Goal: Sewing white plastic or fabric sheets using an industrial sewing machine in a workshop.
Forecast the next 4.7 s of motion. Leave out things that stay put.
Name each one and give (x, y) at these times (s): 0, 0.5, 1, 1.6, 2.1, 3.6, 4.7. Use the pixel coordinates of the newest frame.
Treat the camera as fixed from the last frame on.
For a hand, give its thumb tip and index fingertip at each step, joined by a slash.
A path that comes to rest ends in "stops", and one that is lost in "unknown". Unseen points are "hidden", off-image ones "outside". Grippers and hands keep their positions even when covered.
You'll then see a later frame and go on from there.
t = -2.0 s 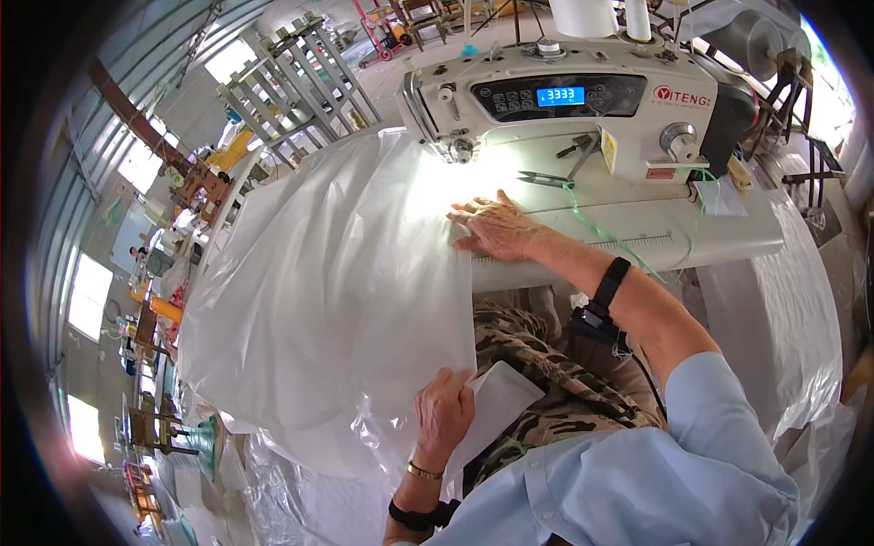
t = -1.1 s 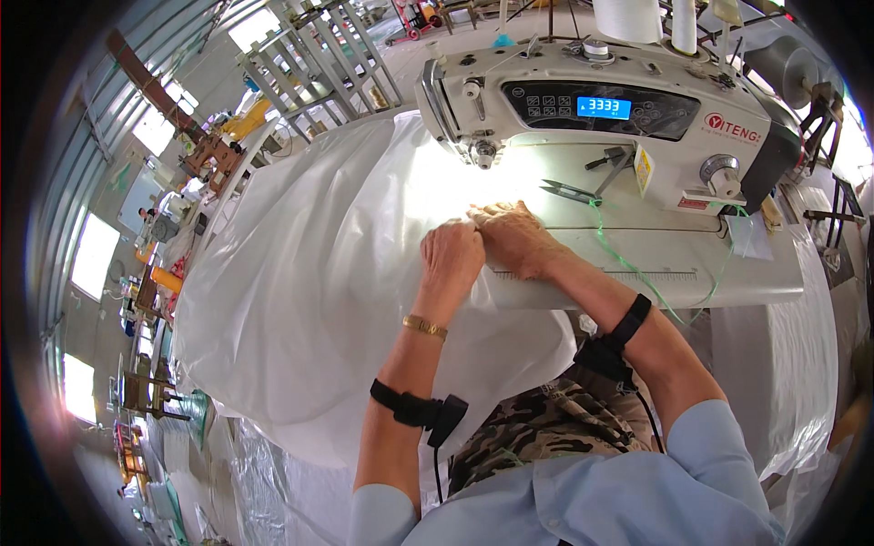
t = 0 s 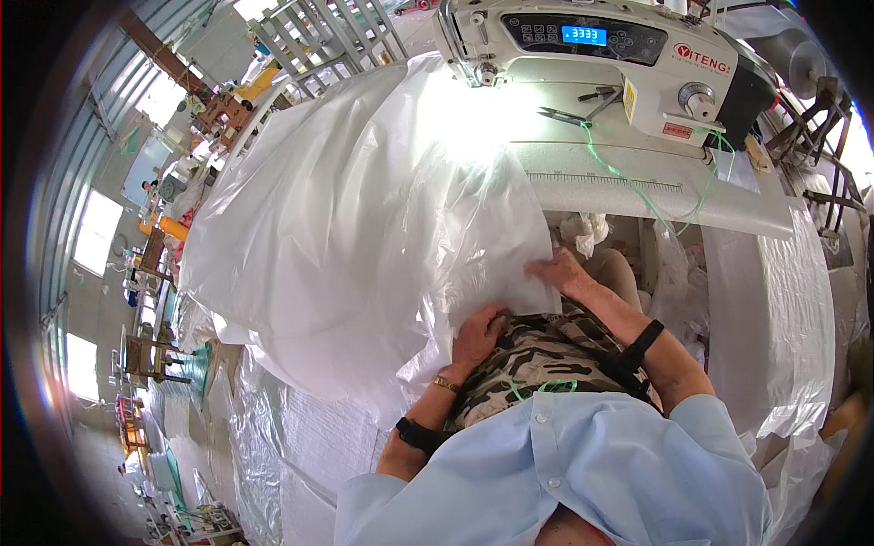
large translucent white plastic sheet: (362, 232) (355, 235) (357, 241) (364, 245) (378, 240) (386, 248) (359, 250)
left hand: (502, 321)/(503, 309) (476, 341)/(470, 315) (458, 302)/(466, 274) (483, 333)/(468, 333) (497, 319)/(494, 300) (498, 356)/(504, 345) (434, 337)/(409, 313)
right hand: (525, 270)/(529, 269) (507, 295)/(509, 282) (507, 295)/(495, 288) (507, 290)/(496, 291) (512, 313)/(499, 306) (505, 328)/(508, 351) (508, 333)/(497, 344)

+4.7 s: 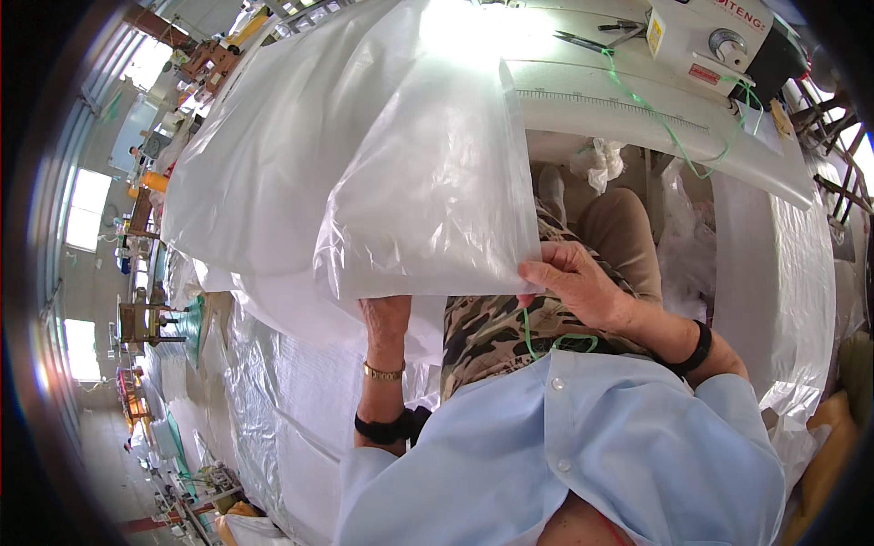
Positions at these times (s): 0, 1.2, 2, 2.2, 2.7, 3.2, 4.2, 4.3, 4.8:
large translucent white plastic sheet: (348, 171) (344, 154) (344, 165) (349, 167) (349, 140) (339, 126) (319, 115) (316, 120) (314, 125)
left hand: (432, 270)/(404, 243) (506, 265)/(496, 245) (518, 286)/(523, 268) (562, 376)/(578, 342) (492, 295)/(502, 278) (490, 279)/(500, 275) (481, 119)/(487, 117) (483, 105)/(488, 105) (488, 58)/(490, 62)
right hand: (521, 264)/(506, 279) (520, 299)/(531, 294) (507, 236)/(506, 260) (508, 252)/(505, 266) (496, 249)/(511, 267) (490, 79)/(498, 63) (494, 94)/(494, 59) (498, 88)/(493, 58) (510, 68)/(495, 49)

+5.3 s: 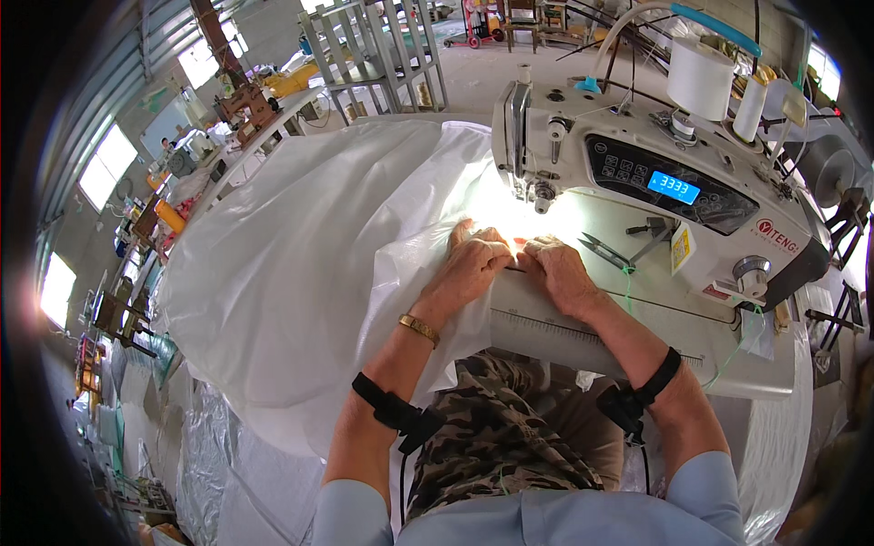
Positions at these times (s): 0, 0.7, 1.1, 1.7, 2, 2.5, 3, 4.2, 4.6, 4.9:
large translucent white plastic sheet: (328, 276) (328, 276) (325, 276) (327, 280) (327, 278) (326, 277) (327, 278) (350, 282) (359, 271) (342, 289)
left hand: (506, 259)/(505, 262) (512, 255)/(507, 251) (510, 256)/(504, 251) (497, 264)/(496, 263) (496, 257)/(491, 258) (494, 245)/(493, 245) (495, 245)/(497, 243) (379, 233)/(364, 233) (365, 237)/(357, 239) (329, 253)/(321, 251)
right hand: (521, 256)/(525, 254) (523, 258)/(529, 252) (525, 259)/(523, 248) (532, 261)/(526, 252) (536, 248)/(534, 242) (534, 241)/(539, 245) (536, 244)/(540, 254) (553, 253)/(546, 238) (549, 253)/(545, 236) (544, 254)/(545, 240)

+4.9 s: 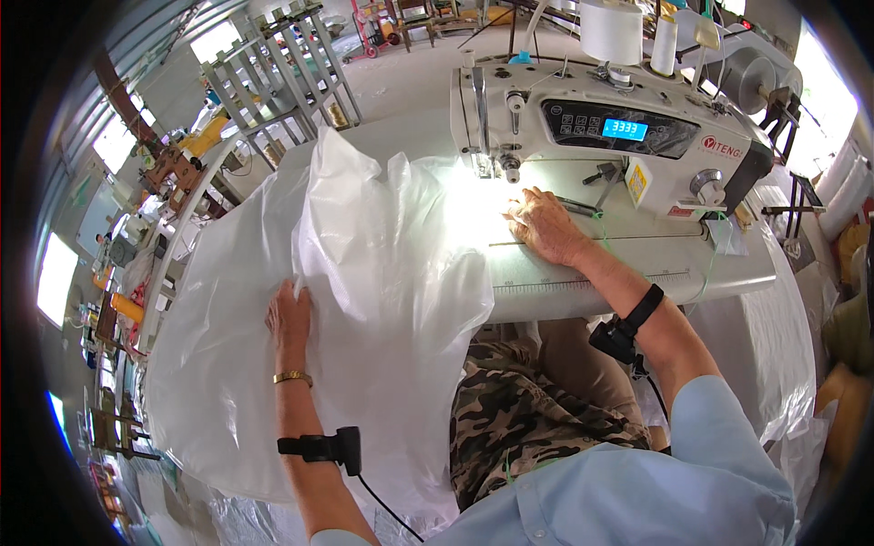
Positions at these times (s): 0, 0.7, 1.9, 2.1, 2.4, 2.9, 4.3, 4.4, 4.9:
large translucent white plastic sheet: (328, 321) (330, 361) (361, 388) (358, 397) (359, 400) (369, 409) (380, 403) stops
left hand: (301, 290)/(292, 291) (181, 369)/(166, 351) (450, 422)/(438, 415) (475, 453)/(453, 442) (468, 461)/(456, 453) (498, 517)/(503, 500) (522, 417)/(524, 412) (521, 415)/(522, 412) (520, 409)/(514, 403)
right hand: (513, 226)/(509, 213) (493, 365)/(482, 350) (501, 391)/(491, 365) (505, 417)/(495, 401) (505, 430)/(494, 420) (522, 458)/(527, 450) (535, 445)/(536, 442) (532, 450)/(536, 447) (526, 451)/(534, 447)

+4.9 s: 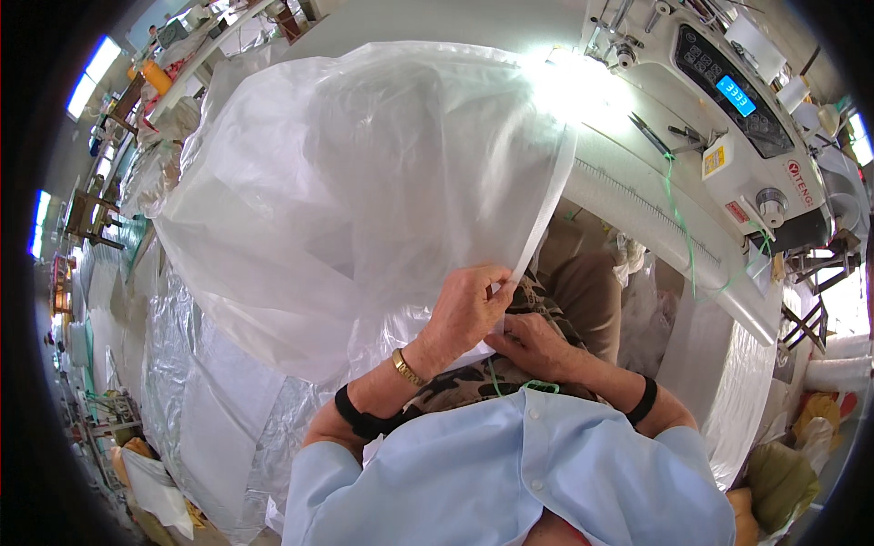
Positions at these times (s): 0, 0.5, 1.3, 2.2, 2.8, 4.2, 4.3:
large translucent white plastic sheet: (369, 205) (380, 196) (399, 145) (384, 146) (367, 169) (386, 174) (385, 174)
left hand: (513, 285)/(508, 277) (505, 294)/(515, 259) (528, 189)/(528, 183) (451, 275)/(429, 242) (391, 289)/(386, 291) (495, 298)/(496, 289) (497, 299)/(499, 290)
right hand: (492, 337)/(500, 339) (568, 139)/(576, 123) (555, 128)/(570, 119) (584, 120)/(582, 97) (537, 243)/(545, 228) (490, 317)/(492, 319) (488, 320)/(493, 321)

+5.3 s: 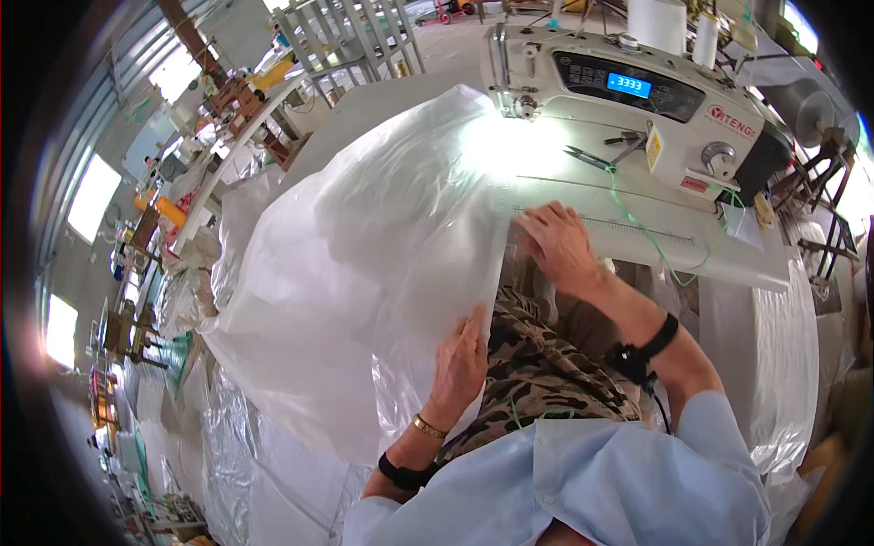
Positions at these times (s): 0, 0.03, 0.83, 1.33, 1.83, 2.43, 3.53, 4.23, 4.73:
large translucent white plastic sheet: (371, 273) (373, 269) (385, 238) (386, 229) (378, 253) (382, 279) (387, 276) (369, 256) (384, 265)
left hand: (484, 335)/(485, 304) (484, 335)/(485, 304) (492, 246)/(490, 244) (502, 184)/(496, 188) (464, 342)/(445, 318) (466, 336)/(445, 309) (465, 319)/(442, 327) (257, 291)/(245, 276) (410, 317)/(412, 298)
right hand: (520, 241)/(523, 225) (519, 233)/(521, 215) (503, 191)/(511, 172) (518, 181)/(517, 174) (534, 183)/(533, 167) (518, 340)/(531, 342) (552, 317)/(538, 320) (476, 331)/(472, 345) (482, 334)/(480, 340)

